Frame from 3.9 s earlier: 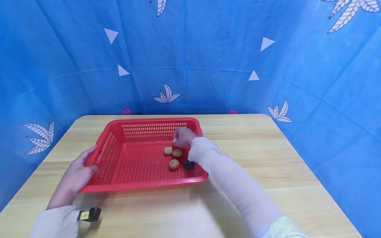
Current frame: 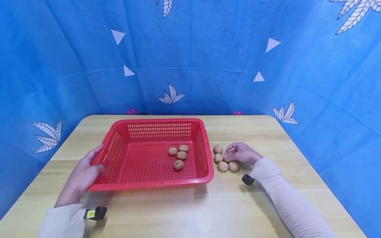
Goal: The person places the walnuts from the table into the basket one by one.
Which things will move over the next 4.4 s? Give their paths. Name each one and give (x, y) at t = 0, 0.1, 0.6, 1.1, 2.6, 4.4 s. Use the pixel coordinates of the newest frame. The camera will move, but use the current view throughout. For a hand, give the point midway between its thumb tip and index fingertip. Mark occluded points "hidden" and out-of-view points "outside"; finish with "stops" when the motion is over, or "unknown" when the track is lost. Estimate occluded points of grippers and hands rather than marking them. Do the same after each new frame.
brown walnut: (228, 157) (228, 157) (228, 148) (222, 137) (193, 123) (169, 157)
right hand: (223, 156) (223, 156) (222, 145) (216, 135) (185, 124) (160, 162)

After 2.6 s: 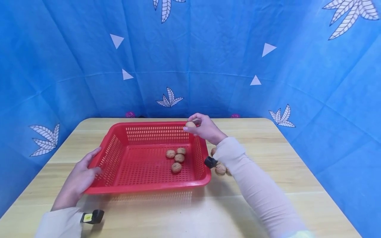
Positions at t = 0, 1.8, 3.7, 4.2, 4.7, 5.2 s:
brown walnut: (190, 126) (167, 160) (168, 164) stops
brown walnut: (214, 151) (214, 151) (214, 151) (214, 151) (215, 152) (215, 141)
right hand: (183, 126) (158, 164) (207, 126) (213, 140) (211, 150) (209, 138)

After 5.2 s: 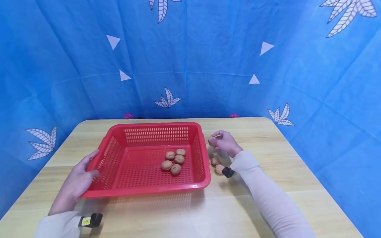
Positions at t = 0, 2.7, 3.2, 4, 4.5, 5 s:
brown walnut: (213, 141) (172, 140) (174, 144) (173, 146) (154, 149) (154, 149)
right hand: (208, 139) (166, 141) (169, 142) (167, 143) (166, 142) (168, 135)

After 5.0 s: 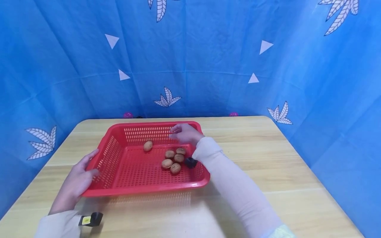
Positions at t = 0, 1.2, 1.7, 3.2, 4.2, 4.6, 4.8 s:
brown walnut: hidden hidden (230, 167) (221, 149) (207, 136) (201, 135) (195, 137)
right hand: (167, 134) (201, 130) (215, 151) (215, 146) (201, 134) (195, 134) (190, 135)

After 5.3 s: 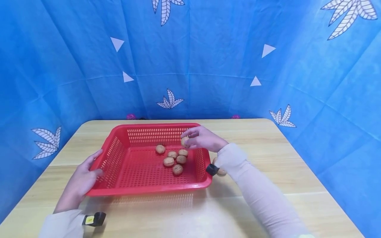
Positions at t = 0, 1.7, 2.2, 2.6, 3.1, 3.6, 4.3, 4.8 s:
brown walnut: (186, 141) (166, 165) (162, 173) (156, 163) stops
right hand: (180, 141) (159, 170) (155, 170) (157, 161) (173, 141) (196, 133) (212, 150) (213, 161)

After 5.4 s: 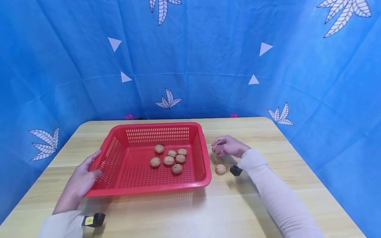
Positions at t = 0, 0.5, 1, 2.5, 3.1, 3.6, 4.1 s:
brown walnut: (216, 149) (215, 142) (211, 135) (176, 144) (166, 155) (166, 168) (166, 171)
right hand: (211, 149) (210, 142) (206, 134) (168, 144) (156, 160) (156, 171) (157, 174)

